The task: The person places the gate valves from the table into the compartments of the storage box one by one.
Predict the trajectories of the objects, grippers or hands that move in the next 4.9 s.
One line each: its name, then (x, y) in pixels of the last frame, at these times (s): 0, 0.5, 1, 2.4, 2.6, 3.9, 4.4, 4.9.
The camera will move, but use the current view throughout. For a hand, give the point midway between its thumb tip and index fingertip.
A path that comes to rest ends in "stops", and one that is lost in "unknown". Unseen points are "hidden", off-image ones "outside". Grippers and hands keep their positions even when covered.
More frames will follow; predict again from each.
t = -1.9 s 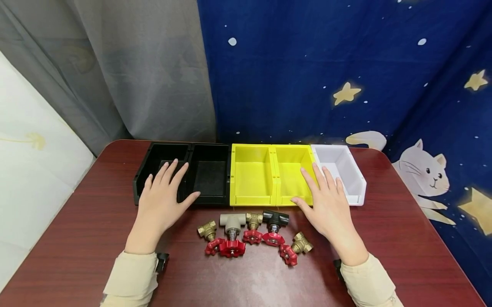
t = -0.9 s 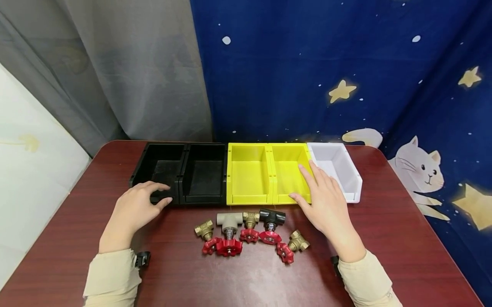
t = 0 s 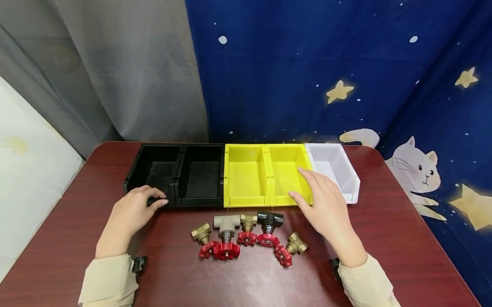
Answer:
brass gate valve with red handwheel: (291, 249) (291, 249) (291, 249) (287, 253) (288, 253) (317, 224) (330, 204) (337, 187)
right hand: (291, 183) (286, 197) (284, 218) (278, 249) (279, 249) (307, 220) (318, 201) (327, 184)

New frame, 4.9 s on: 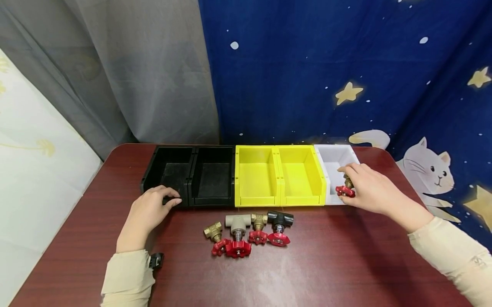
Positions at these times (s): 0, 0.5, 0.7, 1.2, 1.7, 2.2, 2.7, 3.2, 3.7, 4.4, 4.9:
brass gate valve with red handwheel: (347, 187) (344, 178) (342, 176) (335, 175) stops
right hand: (337, 185) (335, 178) (332, 177) (325, 177) (322, 178) (321, 179) (325, 176) (326, 175) (316, 186) (292, 206) (279, 224)

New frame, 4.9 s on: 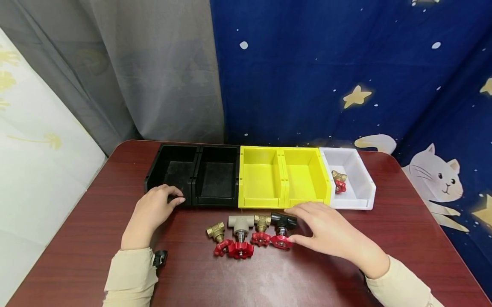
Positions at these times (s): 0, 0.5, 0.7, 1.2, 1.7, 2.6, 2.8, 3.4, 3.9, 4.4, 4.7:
black gate valve with red handwheel: (282, 231) (282, 231) (282, 231) (280, 230) (279, 230) (284, 232) (286, 232) (297, 222) (306, 207) (309, 189) (308, 178)
right hand: (283, 226) (276, 231) (273, 231) (267, 231) (267, 229) (271, 230) (272, 231) (283, 221) (292, 209) (295, 190) (296, 182)

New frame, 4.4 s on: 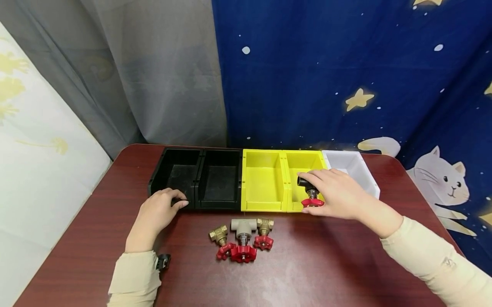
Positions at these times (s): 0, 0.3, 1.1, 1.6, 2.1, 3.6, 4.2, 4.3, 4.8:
black gate valve with red handwheel: (311, 192) (310, 181) (305, 170) (297, 175) (295, 177) (297, 179) stops
right hand: (297, 193) (298, 184) (294, 171) (288, 175) (288, 180) (288, 177) (292, 174) (292, 176) (289, 187)

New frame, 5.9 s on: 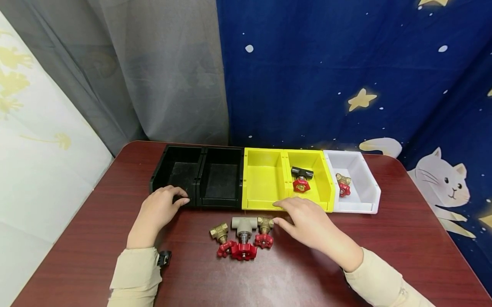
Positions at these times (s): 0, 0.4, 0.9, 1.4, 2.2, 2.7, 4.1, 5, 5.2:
brass gate valve with red handwheel: (264, 232) (264, 232) (264, 232) (264, 232) (263, 232) (265, 233) (264, 199) (264, 180) (263, 179)
right hand: (270, 214) (262, 225) (257, 231) (255, 232) (254, 231) (255, 233) (253, 199) (256, 181) (255, 180)

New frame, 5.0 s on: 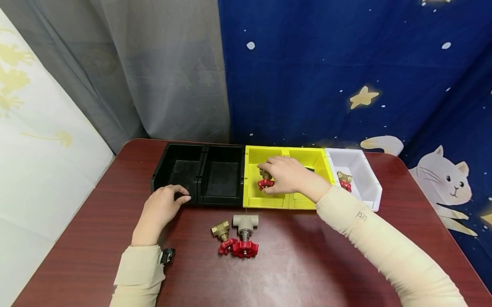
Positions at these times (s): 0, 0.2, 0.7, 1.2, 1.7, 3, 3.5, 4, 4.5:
right hand: (257, 180) (256, 179) (255, 178) (254, 183) (254, 184) (251, 178) (255, 181) (276, 188) (304, 193)

